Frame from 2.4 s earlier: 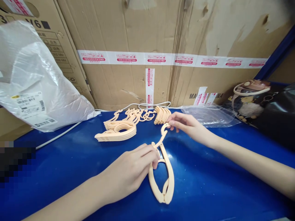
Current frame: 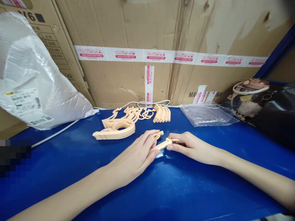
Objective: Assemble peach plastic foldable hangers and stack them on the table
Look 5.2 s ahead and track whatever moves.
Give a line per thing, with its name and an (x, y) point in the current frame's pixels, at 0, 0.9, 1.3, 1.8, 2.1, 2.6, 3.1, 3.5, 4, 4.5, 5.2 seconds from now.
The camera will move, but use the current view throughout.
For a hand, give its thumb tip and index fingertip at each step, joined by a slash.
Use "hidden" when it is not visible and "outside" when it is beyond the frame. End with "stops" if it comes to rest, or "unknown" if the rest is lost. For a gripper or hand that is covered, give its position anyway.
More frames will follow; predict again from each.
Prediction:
peach folding hanger body: (154, 144) (154, 143) (154, 144) (155, 144) (156, 143) (156, 144) (156, 145) (156, 146) (156, 148) (152, 151) (150, 155)
peach notched hanger connector: (175, 141) (174, 140) (174, 143) (173, 145) (174, 142) (175, 142) (176, 145) (177, 147) (178, 149) (177, 147) (167, 141)
left hand: (159, 149)/(159, 150) (159, 150)/(158, 154) (158, 152)/(160, 155) (158, 153)/(163, 153) (159, 152)/(158, 157) (158, 154)/(158, 157) (157, 154)/(156, 158) (157, 154)/(160, 155) (157, 156)/(164, 149) (156, 149)/(154, 154) (150, 144)/(157, 142)
right hand: (167, 147)/(173, 151) (166, 144)/(173, 151) (165, 146)/(171, 153) (167, 147)/(175, 150) (167, 145)/(175, 150) (168, 145)/(176, 150) (168, 148)/(175, 148) (169, 148)/(176, 148) (168, 151)/(175, 153) (171, 161)/(172, 155) (178, 150)/(169, 150)

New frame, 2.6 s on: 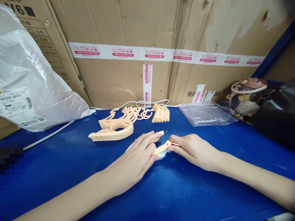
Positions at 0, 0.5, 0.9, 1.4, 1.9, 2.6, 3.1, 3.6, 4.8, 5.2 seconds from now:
peach folding hanger body: (155, 145) (156, 147) (155, 148) (156, 150) (151, 153) (149, 157) (150, 163) (150, 161) (159, 158) (157, 146)
peach notched hanger connector: (175, 144) (176, 146) (177, 148) (178, 151) (178, 149) (168, 142) (163, 159) hidden (150, 160) (150, 151)
left hand: (157, 156)/(157, 159) (156, 156)/(155, 160) (156, 156)/(159, 157) (156, 158)/(164, 151) (155, 151)/(153, 156) (149, 146)/(156, 143) (148, 147)/(153, 145) (152, 148)/(155, 145) (158, 173)/(162, 144) (154, 159)/(157, 132)
right hand: (168, 147)/(175, 152) (168, 149)/(175, 149) (168, 150)/(175, 150) (168, 152)/(175, 154) (171, 164)/(172, 157) (178, 151)/(169, 152) (177, 171)/(164, 164) (178, 161)/(163, 165) (168, 152)/(160, 146) (170, 141)/(175, 148)

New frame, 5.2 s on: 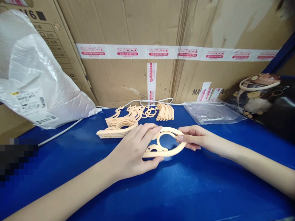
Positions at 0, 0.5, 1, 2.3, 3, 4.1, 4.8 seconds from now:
peach folding hanger body: (162, 143) (162, 145) (153, 132) (120, 123) stops
peach notched hanger connector: (155, 148) (153, 150) (144, 136) hidden hidden hidden hidden
left hand: (160, 156)/(163, 130) (168, 169)/(164, 129) (157, 146)/(155, 117) (124, 130)/(124, 112) (114, 117)/(115, 106) (108, 120)/(108, 117) (104, 133)/(102, 134)
right hand: (176, 138)/(181, 145) (177, 142)/(176, 147) (178, 130)/(173, 141) (172, 156)/(161, 139) stops

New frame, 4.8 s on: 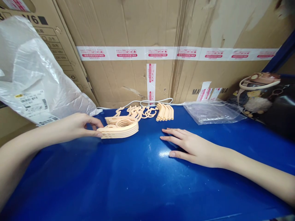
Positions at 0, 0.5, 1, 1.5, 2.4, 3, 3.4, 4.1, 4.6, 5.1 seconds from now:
pair of curved peach hanger arms: (171, 112) (171, 112) (171, 112) (171, 112) (176, 111) (175, 151) (161, 160) (160, 162) (159, 161) (162, 162)
left hand: (104, 133)/(103, 135) (106, 135)/(104, 132) (148, 147)/(156, 132) (155, 168)/(159, 139) (155, 167)/(157, 139) (157, 162)/(159, 139) (154, 166)/(149, 163) (152, 167)/(144, 164) (152, 167)/(142, 164) (150, 171)/(140, 165)

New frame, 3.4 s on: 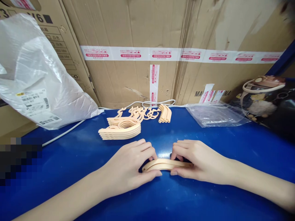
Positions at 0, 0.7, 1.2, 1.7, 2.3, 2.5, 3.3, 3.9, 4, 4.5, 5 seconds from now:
peach plastic hanger hook: hidden hidden hidden (152, 114) (147, 115) (146, 115) (147, 128) (141, 145) (140, 145) stops
peach notched hanger connector: (119, 114) (119, 114) (119, 114) (119, 114) (119, 114) (119, 114) (119, 114) (119, 114) (119, 114) (113, 114) (115, 96)
left hand: (159, 171)/(154, 167) (157, 172)/(148, 168) (157, 171)/(146, 168) (154, 175)/(144, 169) (151, 175)/(142, 172) (151, 176)/(142, 173) (151, 152)/(133, 153) (122, 108)/(115, 112) (123, 112)/(120, 113) (123, 114)/(120, 112) (123, 102)/(121, 99)
right hand: (172, 173)/(177, 166) (171, 177)/(177, 168) (170, 176)/(181, 167) (166, 123)/(167, 124) (146, 120)/(148, 118) (146, 118)/(148, 118) (154, 133)/(154, 134) (144, 155)/(149, 152) (142, 156)/(148, 153) (146, 152)/(152, 150) (171, 142)/(174, 144)

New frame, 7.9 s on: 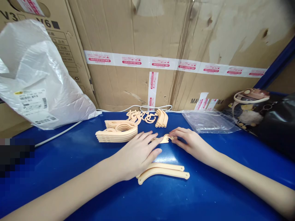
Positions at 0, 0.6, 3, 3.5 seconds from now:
peach plastic hanger hook: hidden (142, 152) (139, 147) (139, 147)
left hand: (160, 149)/(164, 138) (139, 151)/(136, 157) unknown

